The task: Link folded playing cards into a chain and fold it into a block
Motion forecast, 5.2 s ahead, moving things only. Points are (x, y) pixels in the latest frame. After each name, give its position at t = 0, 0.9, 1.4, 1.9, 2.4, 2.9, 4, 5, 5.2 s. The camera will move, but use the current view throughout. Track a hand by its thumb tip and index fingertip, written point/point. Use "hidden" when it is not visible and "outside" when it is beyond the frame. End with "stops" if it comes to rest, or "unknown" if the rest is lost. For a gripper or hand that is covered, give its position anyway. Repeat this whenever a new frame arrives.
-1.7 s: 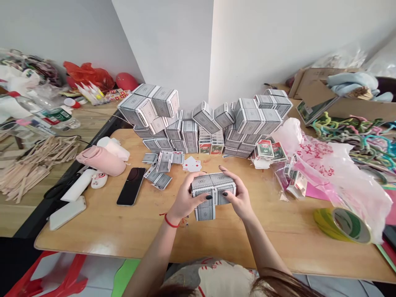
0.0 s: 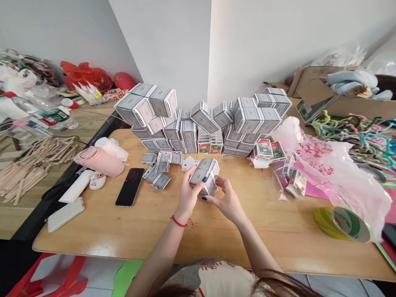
T-shaped folded playing card block: (205, 177) (202, 183) (203, 183) (205, 183) (206, 183) (206, 183) (201, 182) (202, 190) (201, 189)
left hand: (205, 181)/(197, 168) (205, 189)/(205, 179) (204, 183)/(206, 176) (207, 184)/(206, 174) (210, 187)/(206, 175) (206, 183)/(206, 176) (197, 180)/(201, 175) (202, 185)/(206, 178) (201, 183)/(206, 179)
right hand: (207, 198)/(215, 178) (212, 195)/(214, 176) (214, 191)/(213, 175) (215, 186)/(213, 174) (218, 185)/(216, 174) (217, 184)/(215, 173) (215, 198)/(214, 177) (212, 192)/(214, 175) (210, 195)/(209, 178)

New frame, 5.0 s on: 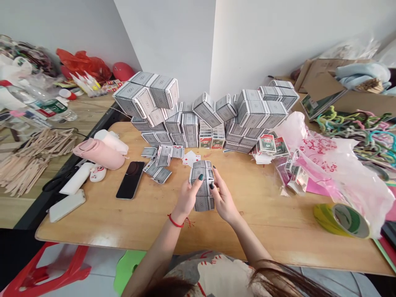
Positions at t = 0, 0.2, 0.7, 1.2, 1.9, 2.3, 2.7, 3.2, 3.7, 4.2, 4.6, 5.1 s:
T-shaped folded playing card block: (203, 185) (201, 183) (202, 183) (207, 178) (204, 179) (207, 184) (211, 184) (216, 185) stops
left hand: (203, 179)/(208, 172) (203, 178)/(207, 174) (202, 179)/(203, 176) (209, 184)/(206, 175) (202, 182)/(195, 172) (192, 187)/(192, 176) (208, 190)/(203, 168) (209, 192)/(204, 172) (210, 195)/(205, 175) (211, 195)/(207, 177) (213, 197)/(211, 181) (212, 196)/(209, 174)
right hand: (213, 187)/(215, 170) (211, 189)/(210, 173) (211, 191)/(211, 177) (212, 188)/(213, 175) (210, 195)/(217, 172) (230, 179)/(225, 165) (219, 188)/(216, 174) (216, 191)/(218, 172) (215, 191)/(212, 177) (216, 189)/(218, 173) (216, 187)/(215, 172) (217, 192)/(213, 176)

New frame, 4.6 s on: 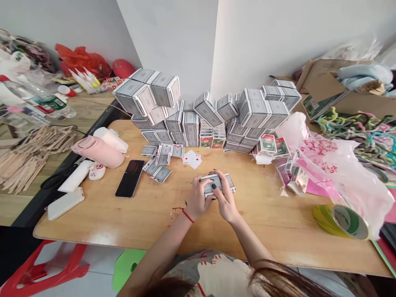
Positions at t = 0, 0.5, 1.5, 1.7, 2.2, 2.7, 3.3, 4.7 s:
T-shaped folded playing card block: (217, 185) (216, 184) (220, 189) (217, 190) (208, 190) (201, 202) stops
left hand: (214, 196)/(211, 180) (212, 196)/(209, 173) (215, 197)/(213, 176) (211, 193)/(213, 179) (196, 174)/(203, 168) (208, 184)/(209, 177) (203, 180)/(204, 177) (201, 179)/(203, 175)
right hand: (216, 187)/(215, 172) (217, 192)/(214, 175) (231, 182)/(230, 168) (229, 184)/(224, 174) (228, 173)/(224, 173) (217, 179)/(213, 171) (211, 183)/(205, 174) (211, 195)/(209, 176)

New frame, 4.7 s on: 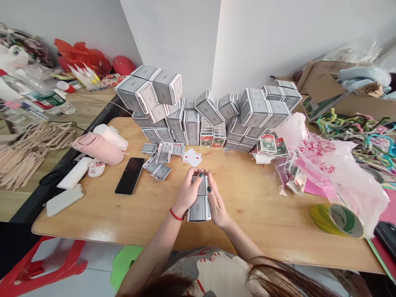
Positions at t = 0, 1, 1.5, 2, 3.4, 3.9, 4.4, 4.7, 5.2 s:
T-shaped folded playing card block: (199, 198) (207, 190) (210, 192) (210, 194) (209, 195) stops
left hand: (202, 177)/(203, 173) (197, 165)/(209, 164) (219, 197)/(210, 173) (218, 199)/(210, 177) (214, 198)/(206, 179) (214, 200)/(205, 181) (213, 203)/(207, 179) stops

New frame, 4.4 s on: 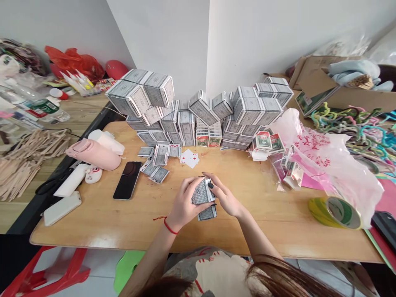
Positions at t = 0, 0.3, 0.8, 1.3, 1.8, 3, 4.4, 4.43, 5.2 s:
T-shaped folded playing card block: (205, 196) (206, 197) (207, 198) (206, 198) (206, 198) (207, 197) (205, 194) (204, 194) (204, 182)
left hand: (211, 203)/(203, 179) (211, 203)/(205, 181) (212, 204)/(204, 182) (212, 204)/(203, 183) (210, 203)/(201, 184) (211, 204)/(201, 182) (212, 194)/(210, 174) (211, 194)/(208, 173) (203, 191)/(202, 169)
right hand: (211, 185)/(204, 176) (210, 186)/(204, 177) (212, 185)/(203, 178) (211, 186)/(203, 178) (210, 187)/(203, 179) (208, 186)/(205, 178) (215, 190)/(213, 178) (215, 189)/(213, 178) (212, 192)/(208, 168)

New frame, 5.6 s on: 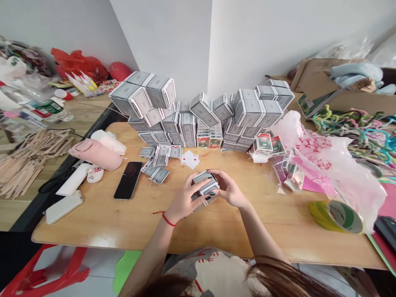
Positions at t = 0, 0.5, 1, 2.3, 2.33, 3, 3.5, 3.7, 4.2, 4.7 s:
T-shaped folded playing card block: (205, 188) (208, 196) (209, 198) (207, 190) (207, 190) (208, 190) (207, 190) (209, 191) (210, 193) (206, 187)
left hand: (207, 197)/(212, 181) (205, 192)/(212, 181) (210, 194)/(204, 176) (203, 197)/(203, 183) (203, 198)/(204, 183) (204, 196)/(207, 192) (204, 194)/(206, 191) (205, 197)/(204, 177) (209, 206)/(209, 183) (196, 187)/(198, 190)
right hand: (214, 193)/(209, 172) (214, 189)/(212, 174) (214, 186)/(208, 173) (214, 200)/(212, 179) (214, 200)/(212, 179) (213, 197)/(208, 182) (213, 196)/(208, 185) (216, 199)/(215, 173) (217, 203)/(215, 180) (230, 180)/(226, 170)

